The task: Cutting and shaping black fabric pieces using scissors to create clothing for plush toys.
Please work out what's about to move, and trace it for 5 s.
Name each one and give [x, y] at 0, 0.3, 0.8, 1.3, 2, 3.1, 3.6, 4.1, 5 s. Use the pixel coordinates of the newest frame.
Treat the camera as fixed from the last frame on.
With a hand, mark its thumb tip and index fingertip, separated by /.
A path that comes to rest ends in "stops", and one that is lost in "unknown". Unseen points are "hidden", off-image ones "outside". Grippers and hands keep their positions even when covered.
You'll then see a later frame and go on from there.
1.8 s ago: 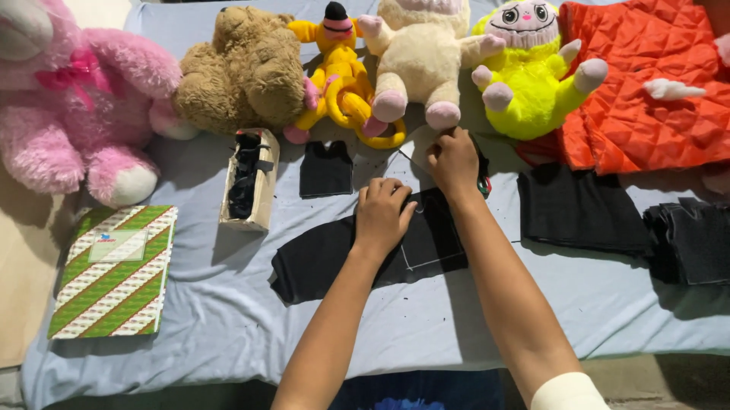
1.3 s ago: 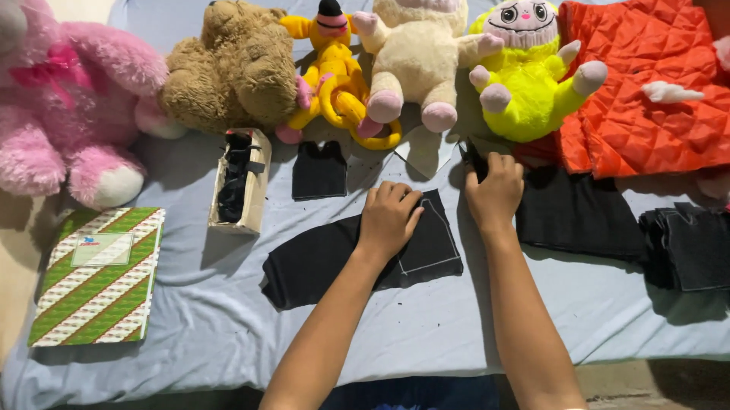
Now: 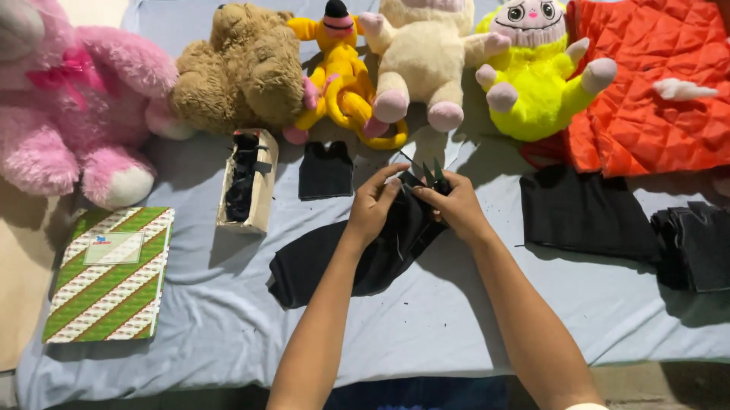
black fabric with chalk outline: [371, 243] [373, 243] [400, 193] [416, 165] [408, 174] [395, 173] [394, 168] [389, 173] [389, 173]
black thread snips: [438, 180] [440, 182] [474, 167] [484, 171] [453, 182] [422, 208] [425, 199] [417, 209] [412, 204]
left hand: [397, 176]/[408, 161] [414, 201]/[414, 171] [446, 222]/[430, 217] [395, 182]/[362, 133] [399, 178]/[394, 146] [401, 191]/[380, 147] [396, 182]/[376, 140] [397, 185]/[376, 142] [391, 189]/[380, 151]
right hand: [414, 191]/[422, 188] [418, 188]/[424, 184] [465, 157]/[468, 163] [468, 170]/[466, 168] [438, 177]/[432, 185] [430, 194]/[413, 215] [432, 187]/[420, 213] [411, 185]/[409, 210] [410, 187]/[405, 209]

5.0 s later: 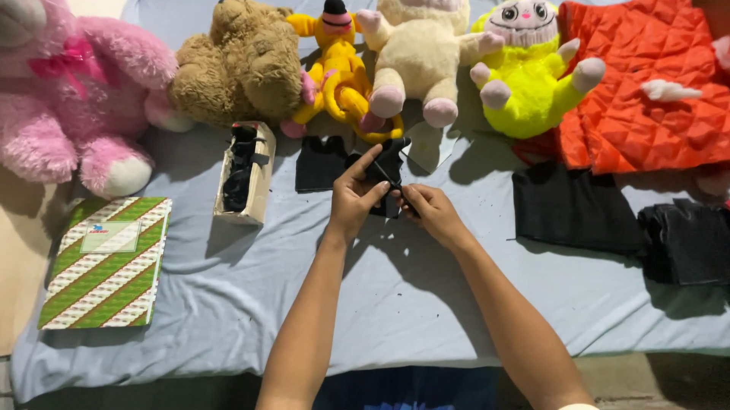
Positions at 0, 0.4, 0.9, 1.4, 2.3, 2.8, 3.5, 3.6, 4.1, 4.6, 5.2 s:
left hand: [387, 186]/[376, 149] [387, 186]/[371, 143] [388, 190]/[375, 146] [388, 187]/[372, 141] [393, 193]/[377, 148] [397, 194]/[381, 146] [401, 197]/[385, 146] [399, 197]/[385, 146] [404, 202]/[388, 146] [405, 205]/[390, 148] [406, 211]/[390, 146]

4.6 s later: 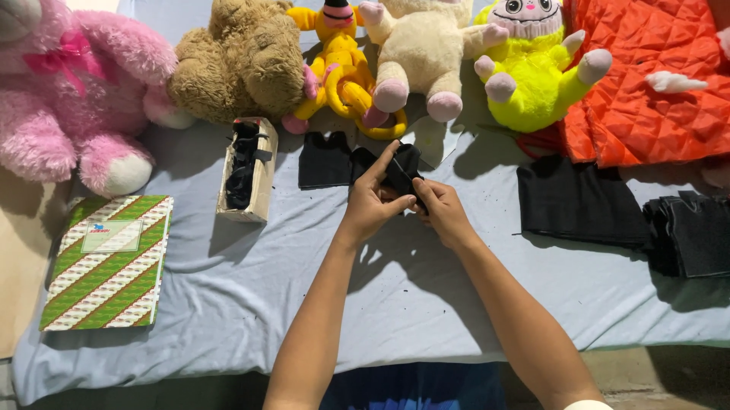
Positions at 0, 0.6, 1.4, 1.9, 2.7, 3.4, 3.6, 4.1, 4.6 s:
black thread snips: [416, 194] [417, 195] [421, 194] [422, 193] [422, 196] [456, 166] [455, 167] [427, 198] [420, 200]
left hand: [411, 199]/[395, 141] [412, 205]/[395, 140] [418, 215]/[405, 142] [415, 218]/[405, 145] [416, 220]/[406, 145] [408, 181]/[402, 150] [401, 170]/[405, 154] [400, 182]/[394, 144] [404, 194]/[398, 150]
right hand: [415, 178]/[415, 203] [415, 177]/[415, 202] [416, 176]/[418, 203] [416, 175]/[417, 200] [416, 176]/[417, 200] [433, 174]/[441, 183] [431, 172]/[438, 180] [427, 179]/[431, 210] [417, 181]/[418, 210]

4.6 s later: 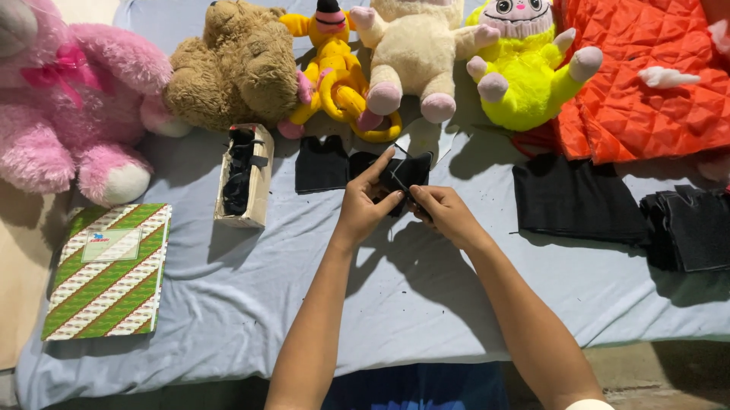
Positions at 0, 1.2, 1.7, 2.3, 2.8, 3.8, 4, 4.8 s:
black fabric with chalk outline: [396, 178] [396, 177] [398, 177] [398, 177] [397, 171] [402, 251] [398, 256] [393, 231]
black thread snips: [415, 202] [414, 201] [414, 200] [414, 200] [432, 193] [439, 233] [440, 231] [427, 200]
left hand: [400, 196]/[391, 153] [401, 201]/[390, 152] [407, 202]/[395, 150] [407, 202]/[390, 148] [419, 200]/[386, 137] [412, 203]/[429, 211] [413, 227]/[417, 234] [404, 205]/[397, 196]
right hand: [412, 183]/[413, 212] [413, 183]/[411, 208] [414, 183]/[410, 207] [414, 182]/[413, 207] [434, 171]/[430, 189] [436, 256]/[455, 257] [438, 251]/[460, 253] [413, 211]/[424, 226]

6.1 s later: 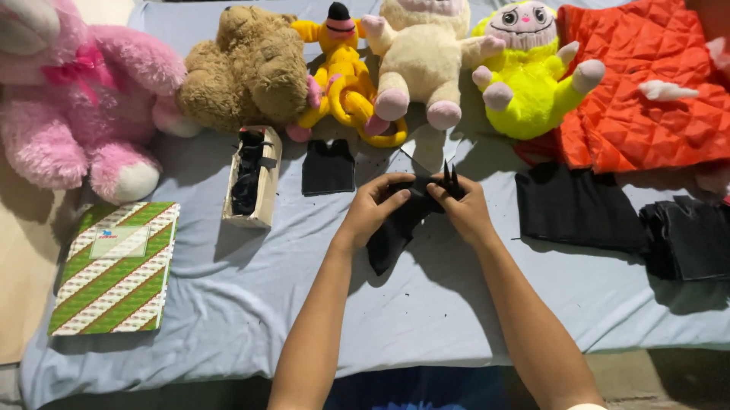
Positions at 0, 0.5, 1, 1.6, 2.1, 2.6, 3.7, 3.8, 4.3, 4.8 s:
black thread snips: [452, 182] [449, 187] [417, 203] stops
left hand: [407, 192]/[414, 174] [384, 178]/[396, 161] [406, 195]/[399, 155] [411, 205]/[405, 156] [413, 209]/[407, 156] [413, 205]/[402, 152] [415, 213]/[406, 155] [416, 214]/[406, 154] [419, 216]/[409, 154] [420, 220]/[413, 155]
right hand: [424, 185]/[427, 182] [422, 196]/[423, 186] [423, 190]/[411, 207] [416, 194]/[412, 205] [415, 197]/[420, 218] [414, 195]/[413, 218] [412, 196]/[413, 208] [412, 196]/[412, 209] [414, 194]/[415, 207] [413, 194]/[418, 211]

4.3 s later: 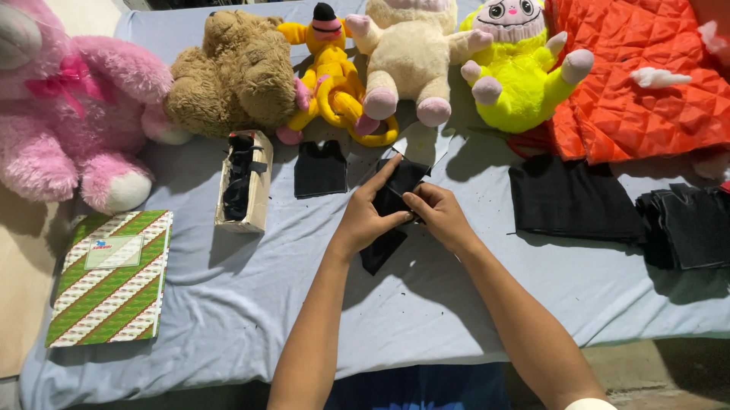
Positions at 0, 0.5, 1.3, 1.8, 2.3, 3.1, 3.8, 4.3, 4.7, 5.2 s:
black thread snips: [412, 203] [412, 203] [413, 202] [450, 174] [454, 172] [440, 178] [413, 201] stops
left hand: [412, 215]/[400, 154] [413, 220]/[403, 155] [414, 220]/[401, 155] [425, 224]/[410, 158] [392, 184]/[394, 161] [400, 190]/[391, 159] [404, 203]/[394, 154] [404, 205]/[394, 152] stops
right hand: [407, 194]/[409, 206] [407, 193]/[412, 210] [408, 192]/[411, 206] [426, 174]/[432, 191] [428, 179]/[441, 188] [435, 188]/[429, 178] [415, 191]/[414, 211] [416, 191]/[416, 213] [412, 191]/[410, 211] [414, 189]/[405, 201]

